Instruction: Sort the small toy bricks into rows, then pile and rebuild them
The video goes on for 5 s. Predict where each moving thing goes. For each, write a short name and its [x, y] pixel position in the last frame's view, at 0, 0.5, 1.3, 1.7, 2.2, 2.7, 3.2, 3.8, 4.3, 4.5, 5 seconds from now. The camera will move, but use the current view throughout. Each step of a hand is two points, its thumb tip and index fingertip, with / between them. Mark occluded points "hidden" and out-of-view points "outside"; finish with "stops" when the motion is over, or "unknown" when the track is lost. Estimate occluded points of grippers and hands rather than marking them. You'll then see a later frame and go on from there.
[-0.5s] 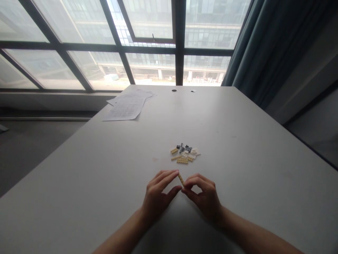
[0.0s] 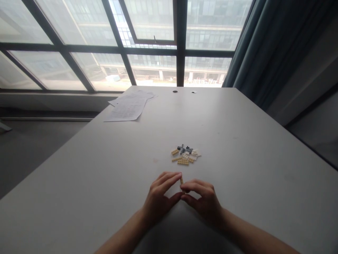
thin tan strip brick: [182, 183] [181, 182] [170, 176] stops
thin tan strip brick: [177, 159] [177, 159] [177, 159] [177, 159] [177, 159] [174, 160] [175, 168] [178, 181] [180, 180] [178, 180] [176, 185]
left hand: [182, 191]/[183, 177] [181, 190]/[182, 174] [170, 183]/[170, 178] [168, 184]/[170, 167] [169, 184]/[170, 167] [169, 184]/[169, 166] [173, 182]/[176, 180] [172, 182]/[172, 183] [175, 185]/[175, 184] [172, 182]/[173, 180] [173, 181]/[171, 179]
right hand: [182, 198]/[181, 190] [183, 196]/[180, 188] [185, 191]/[181, 185] [186, 189]/[183, 183] [189, 173]/[186, 166] [174, 159]/[174, 159] [175, 180]/[175, 180] [184, 182]/[183, 180] [186, 177]/[186, 177] [182, 184]/[183, 184] [177, 194]/[173, 178]

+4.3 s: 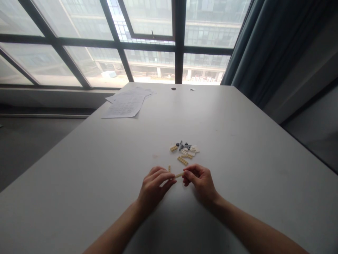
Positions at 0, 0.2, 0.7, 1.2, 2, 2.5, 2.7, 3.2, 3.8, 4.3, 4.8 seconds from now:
thin tan strip brick: [179, 175] [177, 175] [175, 180] [175, 173] [171, 173] [172, 174] [172, 174] [171, 173] stops
long wide tan plate: [183, 161] [183, 161] [183, 161] [183, 161] [183, 161] [183, 161] [183, 161] [183, 161] [182, 160] [180, 163] [179, 179]
left hand: [174, 180]/[174, 179] [171, 177]/[173, 175] [172, 176]/[171, 174] [168, 174]/[168, 162] [169, 180]/[170, 167] [169, 181]/[169, 163] [169, 180]/[170, 166] [169, 180]/[170, 168] [170, 182]/[169, 163] [169, 177]/[169, 166] [172, 184]/[178, 181]
right hand: [184, 172]/[185, 172] [181, 179]/[182, 179] [176, 188]/[172, 173] [174, 182]/[176, 169] [173, 179]/[170, 166] [183, 163]/[182, 156] [177, 175]/[175, 169] [174, 178]/[171, 173] [186, 162]/[186, 158] [185, 164]/[184, 162] [182, 176]/[180, 181]

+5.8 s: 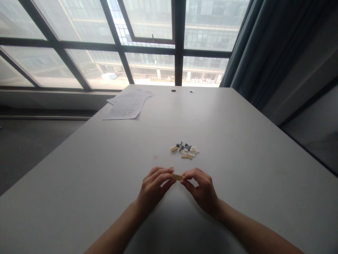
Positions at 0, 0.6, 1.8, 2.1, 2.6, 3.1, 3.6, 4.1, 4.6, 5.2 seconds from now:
long wide tan plate: [177, 177] [176, 178] [171, 174] stops
left hand: [173, 181]/[173, 179] [175, 181]/[172, 176] [165, 179]/[166, 166] [166, 180]/[166, 167] [166, 181]/[167, 166] [166, 180]/[167, 167] [166, 181]/[167, 166] [167, 180]/[167, 167] [167, 181]/[167, 166] [166, 178]/[166, 166]
right hand: [183, 182]/[184, 182] [181, 183]/[183, 180] [174, 184]/[174, 166] [171, 181]/[171, 167] [171, 181]/[171, 167] [171, 181]/[171, 167] [171, 181]/[171, 167] [171, 181]/[171, 167] [171, 180]/[171, 165] [175, 153]/[177, 146]

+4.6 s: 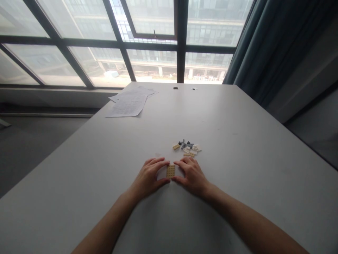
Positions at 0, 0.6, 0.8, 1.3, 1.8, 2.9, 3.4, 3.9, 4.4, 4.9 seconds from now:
thick tan brick: [176, 147] [176, 147] [175, 146] [195, 156] [196, 168] [186, 171] [184, 166] [186, 171] stops
left hand: [169, 178]/[169, 163] [168, 176]/[168, 163] [168, 175]/[168, 163] [171, 175]/[171, 163] [192, 172]/[196, 166] [165, 156]/[167, 151] [179, 170]/[183, 166] [183, 175]/[184, 171] [186, 175]/[186, 168] [186, 176]/[185, 164]
right hand: [173, 178]/[173, 163] [177, 150]/[179, 143] [173, 150]/[176, 146] [197, 158]/[194, 155] [200, 164]/[198, 167] [188, 175]/[186, 170] [189, 170]/[187, 169] [189, 169]/[184, 171] [196, 157]/[193, 153] [195, 157]/[192, 156]

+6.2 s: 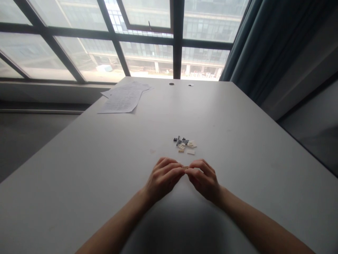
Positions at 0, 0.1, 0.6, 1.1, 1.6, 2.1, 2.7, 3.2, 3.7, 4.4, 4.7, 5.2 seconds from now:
short tan plate: [185, 168] [185, 167] [184, 168] [184, 167] [188, 164] [184, 169] [201, 150] hidden hidden [200, 149] stops
gray brick: [178, 143] [178, 143] [178, 143] [178, 143] [178, 143] [178, 143] [178, 143] [178, 143] [178, 148] [180, 165] [180, 166] [182, 162]
left hand: [182, 174]/[185, 173] [181, 173]/[184, 173] [180, 171]/[184, 165] [179, 169]/[181, 167] [179, 169]/[179, 165] [179, 170]/[181, 168] [179, 171]/[180, 169] [179, 173]/[182, 170] [177, 168]/[178, 162] [176, 169]/[179, 167] [178, 170]/[180, 164] [179, 170]/[180, 163]
right hand: [190, 174]/[185, 173] [190, 173]/[185, 172] [185, 171]/[186, 168] [184, 171]/[182, 163] [187, 169]/[188, 163] [186, 172]/[184, 165] [202, 152]/[200, 149] [180, 147]/[181, 139] [180, 147]/[178, 146] [181, 170]/[183, 162] [181, 172]/[178, 161] [182, 169]/[180, 157]

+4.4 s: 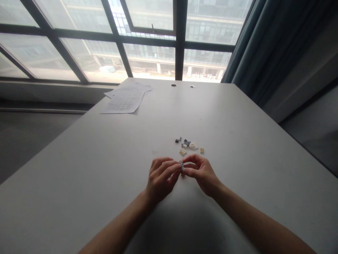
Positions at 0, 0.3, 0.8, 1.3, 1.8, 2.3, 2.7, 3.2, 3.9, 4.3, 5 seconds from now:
gray brick: [182, 167] [183, 168] [185, 164] [189, 161] [187, 169] stops
small tan plate: [182, 153] [182, 153] [182, 153] [182, 153] [182, 153] [182, 153] [182, 153] [182, 153] [181, 153] [187, 168] [186, 173]
left hand: [179, 170]/[182, 168] [180, 172]/[183, 165] [181, 171]/[182, 164] [181, 171]/[184, 168] [183, 176]/[186, 176] [183, 175]/[185, 175] [181, 174]/[183, 175] [175, 165]/[176, 165] [168, 161]/[168, 156] [181, 171]/[185, 167] [182, 175]/[186, 173]
right hand: [183, 172]/[185, 163] [184, 173]/[181, 162] [184, 170]/[183, 159] [190, 168]/[186, 157] [188, 173]/[184, 164] [187, 173]/[183, 164] [185, 173]/[181, 164] [191, 163]/[187, 153] [183, 155]/[180, 153] [187, 167]/[183, 171] [185, 175]/[183, 177]

